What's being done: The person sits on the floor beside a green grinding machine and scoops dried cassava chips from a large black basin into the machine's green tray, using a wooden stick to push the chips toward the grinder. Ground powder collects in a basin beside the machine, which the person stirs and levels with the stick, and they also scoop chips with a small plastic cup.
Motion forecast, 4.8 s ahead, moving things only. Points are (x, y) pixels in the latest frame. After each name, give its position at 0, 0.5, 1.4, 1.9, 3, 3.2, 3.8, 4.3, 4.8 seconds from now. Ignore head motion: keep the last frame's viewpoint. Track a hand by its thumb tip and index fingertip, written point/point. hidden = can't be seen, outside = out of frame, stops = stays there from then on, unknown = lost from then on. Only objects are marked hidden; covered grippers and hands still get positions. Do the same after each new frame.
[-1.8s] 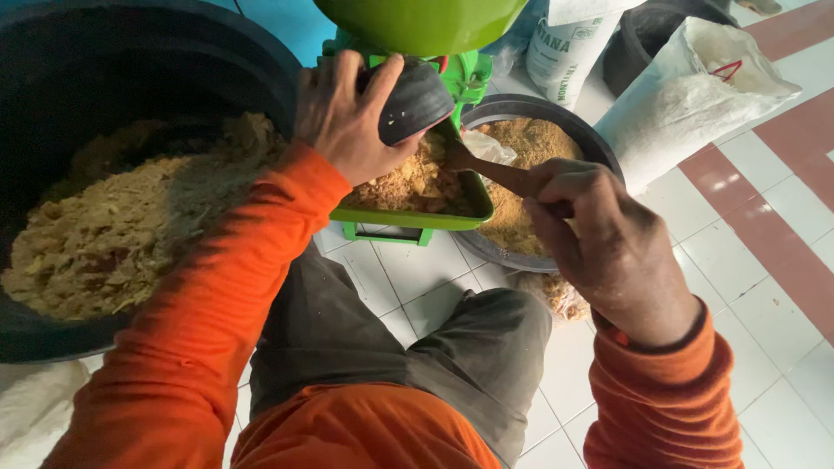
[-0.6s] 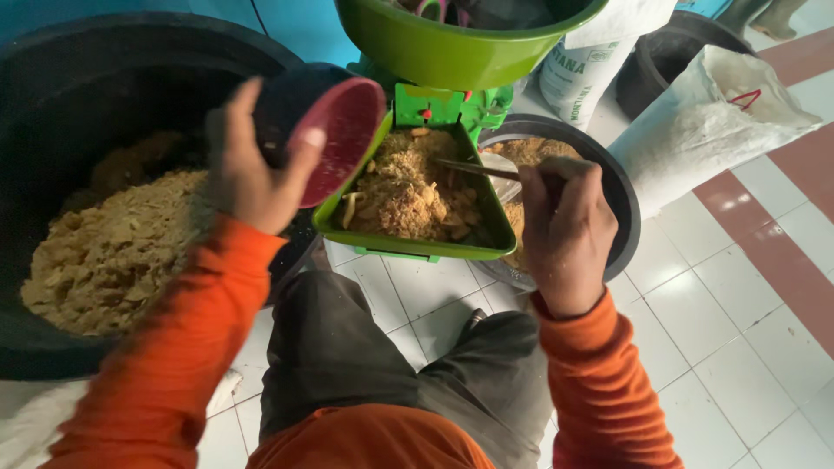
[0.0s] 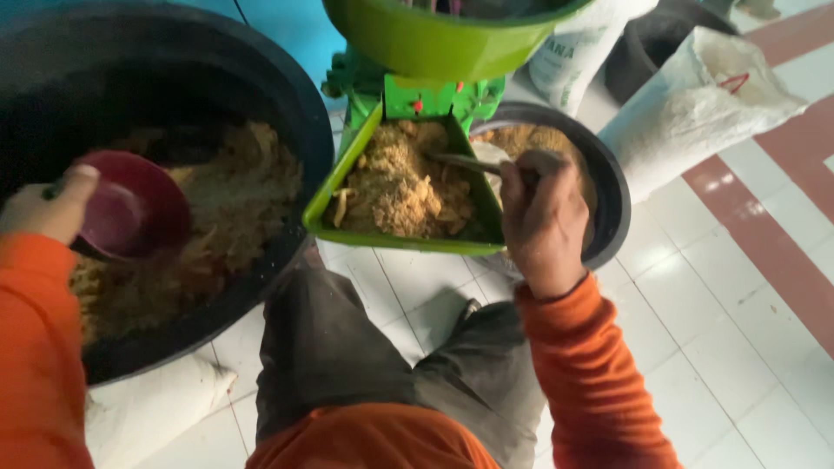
small black and maroon plastic cup: (125, 206) (153, 160) (171, 138) stops
long wooden spatula: (480, 165) (478, 169) (482, 177) (473, 175) (477, 197) (461, 177) (497, 191) (485, 184) (487, 194)
left hand: (97, 172)/(79, 193) (146, 125)/(122, 115) (379, 163)/(383, 165) (390, 146)/(401, 147) (344, 210)/(348, 211) (345, 204)/(340, 208) (384, 142)/(381, 145) (370, 160)/(383, 157) (383, 164)/(389, 156)
right hand: (511, 167)/(534, 163) (499, 181)/(520, 175) (500, 202)/(519, 197) (481, 213)/(497, 210) (486, 224)/(497, 221) (468, 221)/(477, 212) (536, 227)/(545, 224) (510, 217)/(521, 209) (504, 228)/(514, 223)

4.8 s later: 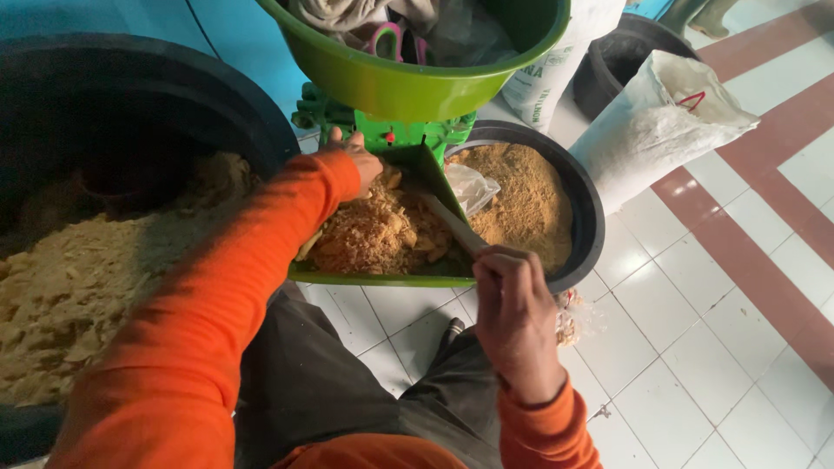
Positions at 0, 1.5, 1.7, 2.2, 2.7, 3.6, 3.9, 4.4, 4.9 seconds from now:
long wooden spatula: (460, 231) (435, 214) (425, 218) (433, 213) (439, 210) (455, 220) (551, 222) (617, 276) (540, 234)
left hand: (358, 191)/(364, 182) (347, 199)/(375, 194) (340, 200)/(368, 192) (331, 215)/(349, 201) (364, 245)/(359, 215) (369, 243)/(363, 212) (386, 208)/(390, 207) (422, 206)/(436, 205) (485, 159)/(486, 157)
right hand: (479, 264)/(489, 259) (444, 255)/(449, 243) (437, 251)/(443, 242) (444, 238)/(439, 223) (450, 241)/(450, 225) (519, 279)/(521, 266) (637, 328)/(630, 321) (669, 344)/(667, 339) (590, 252)/(587, 257)

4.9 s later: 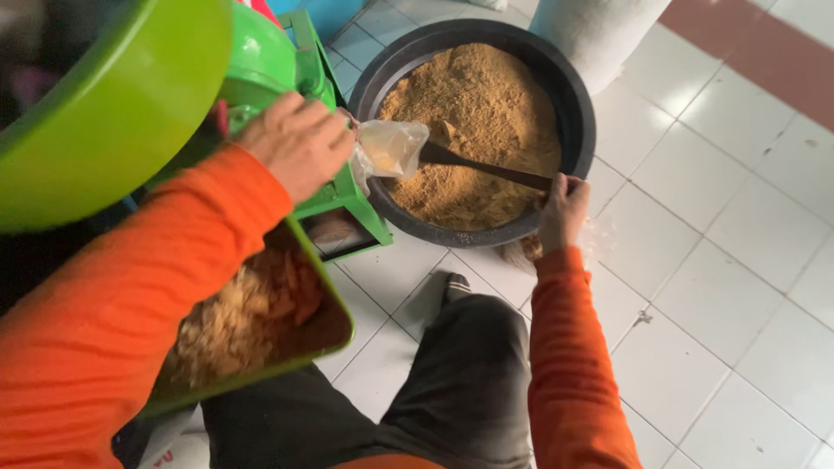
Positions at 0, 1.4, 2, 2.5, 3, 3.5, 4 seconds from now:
long wooden spatula: (495, 171) (435, 161) (392, 144) (430, 147) (438, 147) (447, 146) (480, 167)
left hand: (332, 149)/(335, 143) (361, 115)/(339, 89) (346, 105)/(346, 93) (406, 154)/(409, 153) (413, 136)/(416, 135) (414, 144)/(422, 143) (397, 140)/(415, 135)
right hand: (561, 174)/(561, 179) (489, 143)/(488, 150) (433, 132)/(426, 134) (455, 140)/(450, 144) (390, 148)/(385, 147) (492, 143)/(484, 146) (534, 169)/(533, 172)

